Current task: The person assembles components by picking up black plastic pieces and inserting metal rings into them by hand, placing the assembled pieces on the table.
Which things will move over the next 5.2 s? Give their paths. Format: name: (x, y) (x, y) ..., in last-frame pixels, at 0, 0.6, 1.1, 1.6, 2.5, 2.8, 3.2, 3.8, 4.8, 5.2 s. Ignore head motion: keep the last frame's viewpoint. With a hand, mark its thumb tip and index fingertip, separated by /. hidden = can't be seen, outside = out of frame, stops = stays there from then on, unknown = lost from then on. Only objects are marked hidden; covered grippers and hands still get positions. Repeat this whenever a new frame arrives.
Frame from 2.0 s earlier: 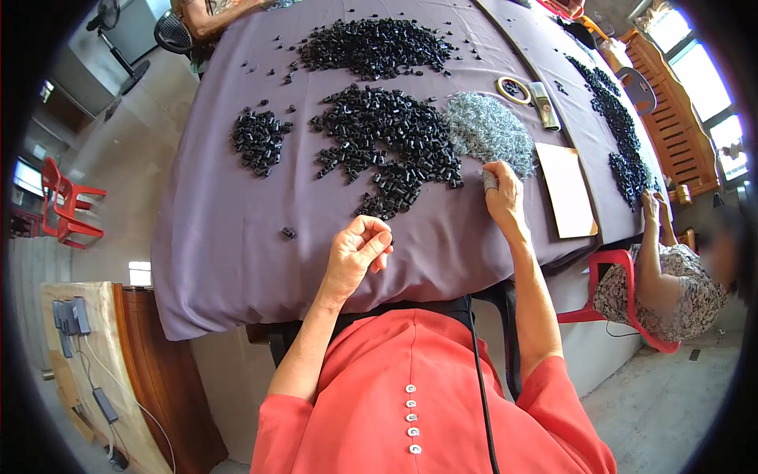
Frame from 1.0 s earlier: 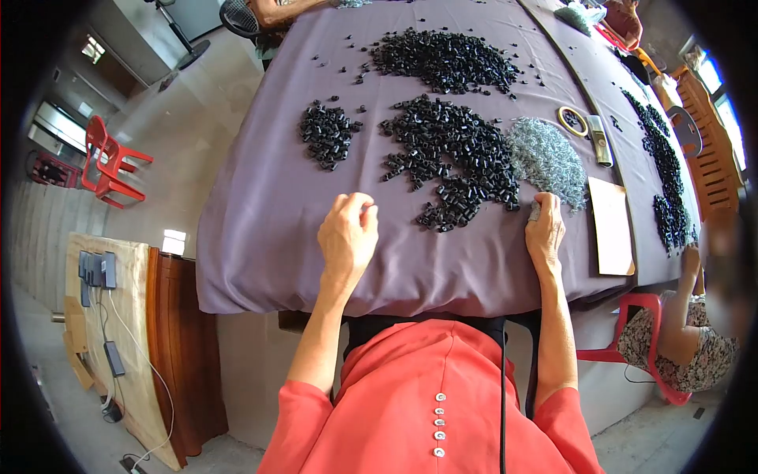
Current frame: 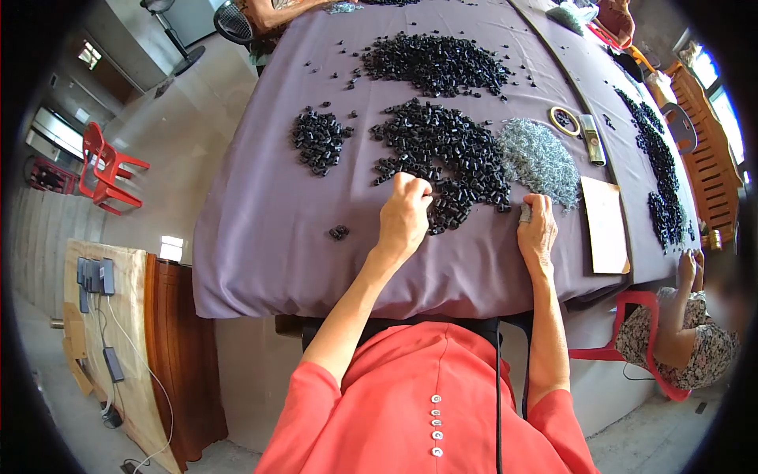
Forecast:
black plastic piece: (431, 196) (414, 229) (417, 238) (416, 234) (413, 226) (434, 245) (432, 245) (431, 247) hidden hidden
left hand: (427, 198)/(426, 192) (413, 237)/(412, 227) (414, 243)/(414, 235) (403, 232)/(403, 227) (407, 230)/(409, 224) (428, 244)/(433, 241) (428, 245)/(431, 241) (426, 246)/(428, 244) (428, 251)/(427, 254) (430, 250)/(429, 254)
right hand: (530, 209)/(529, 199) (442, 232)/(439, 219) (429, 242)/(422, 229) (413, 242)/(408, 230) (430, 233)/(422, 221) (442, 259)/(442, 248) (447, 258)/(438, 242) (437, 255)/(436, 249) (434, 255)/(440, 252) (435, 260)/(442, 255)

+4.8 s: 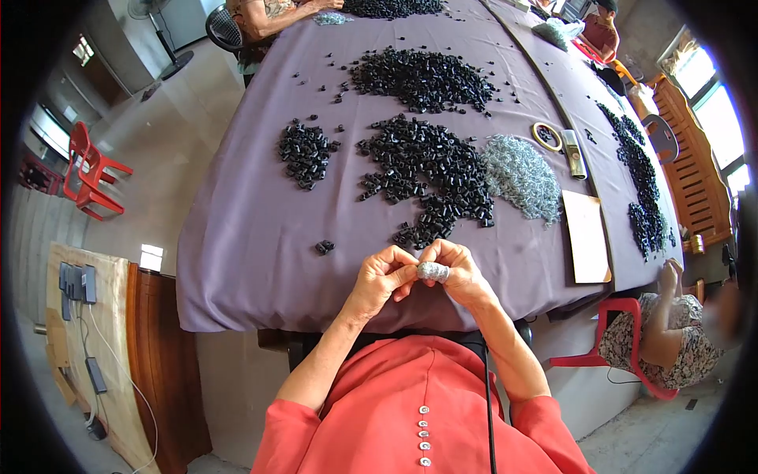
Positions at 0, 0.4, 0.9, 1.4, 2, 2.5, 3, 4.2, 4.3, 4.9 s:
left hand: (415, 265)/(414, 269) (416, 265)/(416, 269) (419, 271)/(419, 274) (413, 262)/(404, 253) (416, 262)/(408, 255) (366, 246)/(361, 249) (353, 238)/(345, 241) (373, 238)/(370, 236) (388, 236)/(386, 234) (392, 231)/(392, 225)
right hand: (421, 270)/(426, 266) (422, 275)/(428, 270) (421, 278)/(433, 272) (411, 277)/(408, 261) (407, 282)/(408, 265) (514, 215)/(512, 199) (519, 225)/(518, 217) (499, 227)/(500, 218) (502, 229)/(502, 220) (504, 224)/(502, 214)

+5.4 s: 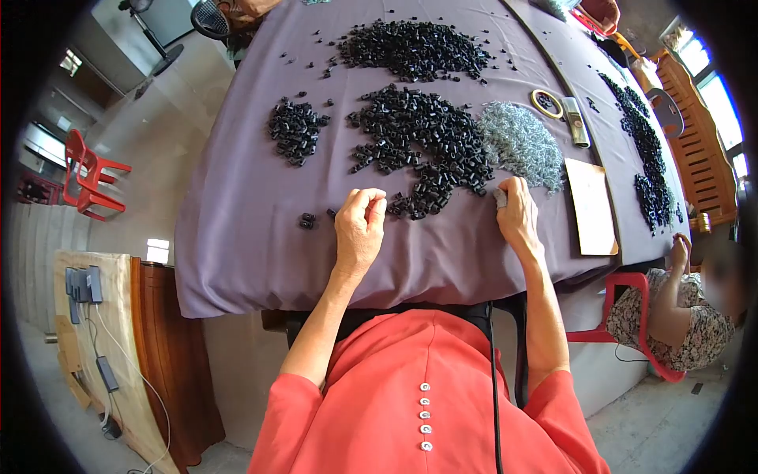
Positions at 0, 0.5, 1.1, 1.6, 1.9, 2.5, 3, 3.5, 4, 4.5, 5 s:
black plastic piece: hidden hidden hidden (394, 200) (386, 214) (393, 229) (385, 223) (383, 216) stops
left hand: (383, 200)/(382, 196) (419, 186)/(411, 183) (422, 190)/(420, 184) (390, 204)/(393, 193) (387, 223)/(386, 211) (393, 233)/(392, 224) (388, 226)/(387, 220) (383, 222)/(380, 215) (385, 222)/(384, 216) stops
right hand: (504, 194)/(506, 187) (504, 197)/(505, 191) (506, 196)/(508, 189) (512, 198)/(508, 185) (447, 215)/(446, 204) (414, 233)/(399, 219) (400, 235)/(391, 222) (379, 180)/(367, 170) (371, 176)/(367, 167) (397, 211)/(390, 198) (406, 223)/(392, 208)

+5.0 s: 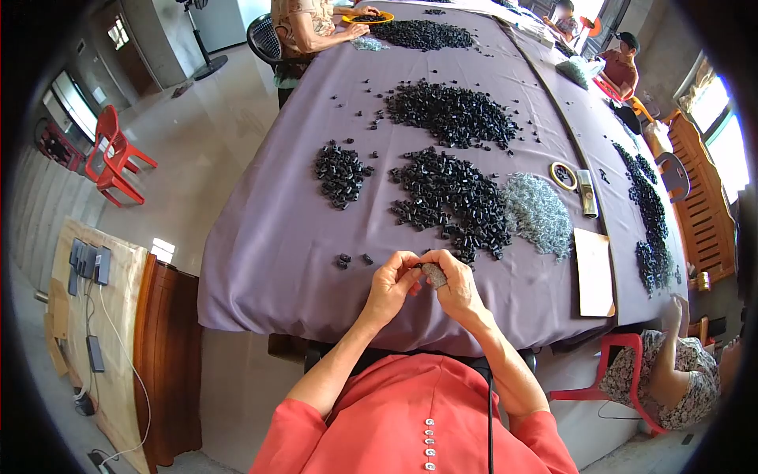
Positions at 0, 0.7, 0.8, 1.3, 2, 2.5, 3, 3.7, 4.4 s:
left hand: (420, 269)/(420, 265) (419, 271)/(420, 268) (419, 271)/(419, 268) (417, 272)/(422, 268) (421, 278)/(422, 277) (431, 292)/(429, 291) (434, 296)/(431, 297) (419, 275)/(421, 274) (389, 256)/(392, 251)
right hand: (436, 276)/(426, 261) (435, 275)/(425, 262) (435, 275)/(425, 262) (431, 276)/(426, 265) (431, 280)/(429, 278) (435, 295)/(440, 293) (433, 301)/(444, 298) (457, 165)/(462, 150) (476, 251)/(466, 242)

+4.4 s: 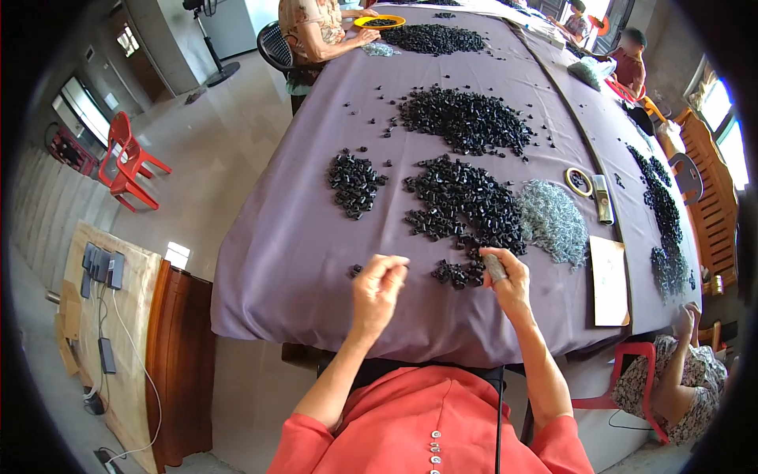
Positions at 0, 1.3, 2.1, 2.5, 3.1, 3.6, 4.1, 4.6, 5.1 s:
left hand: (402, 268)/(406, 263) (374, 267)/(381, 259) (377, 267)/(382, 260) (401, 271)/(403, 266) (477, 289)/(480, 283) (484, 291)/(483, 293) (483, 287)/(480, 297) (479, 283)/(478, 297) (460, 278)/(455, 271)
right hand: (491, 262)/(481, 253) (513, 287)/(510, 275) (540, 261)/(538, 251) (540, 266)/(541, 258) (519, 281)/(517, 275) (490, 295)/(493, 289) (516, 270)/(522, 263) (484, 299)/(483, 288) (495, 287)/(493, 279)

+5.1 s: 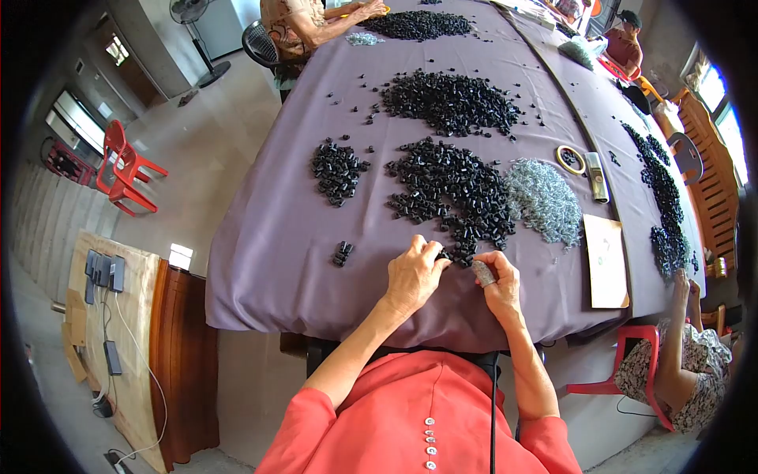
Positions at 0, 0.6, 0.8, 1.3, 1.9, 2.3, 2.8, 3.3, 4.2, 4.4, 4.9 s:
black plastic piece: hidden hidden hidden hidden hidden (448, 278) (451, 282) (449, 289) (409, 255) stops
left hand: (443, 260)/(437, 253) (417, 262)/(416, 257) (416, 260)/(415, 256) (448, 271)/(448, 261) (439, 273)/(437, 268) (445, 283)/(445, 274) (445, 284)/(449, 274) (445, 291)/(445, 284) (407, 258)/(403, 254) stops
right hand: (480, 269)/(478, 261) (480, 273)/(477, 263) (479, 273)/(477, 262) (476, 273)/(476, 262) (473, 279)/(471, 268) (458, 284)/(460, 276) (456, 284)/(459, 277) (453, 292)/(456, 288) (448, 230)/(442, 223) (445, 229)/(441, 223) (452, 240)/(441, 220)

